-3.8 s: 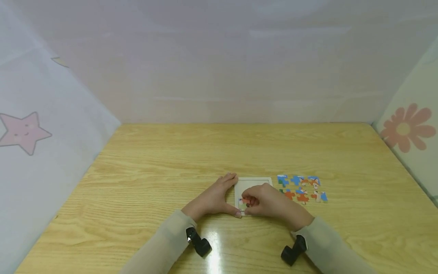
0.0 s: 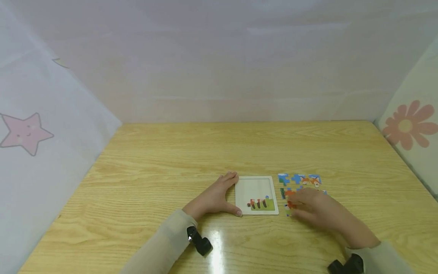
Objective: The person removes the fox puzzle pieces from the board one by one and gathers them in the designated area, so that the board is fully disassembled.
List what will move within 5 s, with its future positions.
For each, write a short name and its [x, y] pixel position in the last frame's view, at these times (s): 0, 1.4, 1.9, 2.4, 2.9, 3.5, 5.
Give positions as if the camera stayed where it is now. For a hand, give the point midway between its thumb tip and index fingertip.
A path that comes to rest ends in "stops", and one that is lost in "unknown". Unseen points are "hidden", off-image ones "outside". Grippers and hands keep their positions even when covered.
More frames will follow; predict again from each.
right hand: [283, 206] [248, 205] stops

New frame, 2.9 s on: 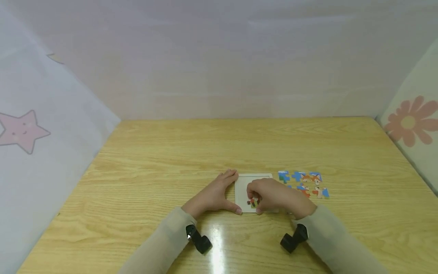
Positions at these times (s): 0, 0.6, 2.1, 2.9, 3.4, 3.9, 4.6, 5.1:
puzzle piece with dark fox legs: [254, 202] [254, 202] [259, 200] [264, 198] [284, 198] [301, 200] [310, 208] [310, 208]
right hand: [249, 206] [249, 206] [248, 203] [252, 200] [272, 200] [287, 202] [297, 210] [298, 210]

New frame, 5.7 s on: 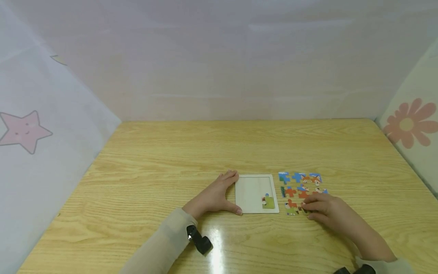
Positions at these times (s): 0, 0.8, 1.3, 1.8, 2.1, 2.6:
right hand: [299, 213] [299, 204] [289, 194] [276, 192] [270, 192] [261, 198]

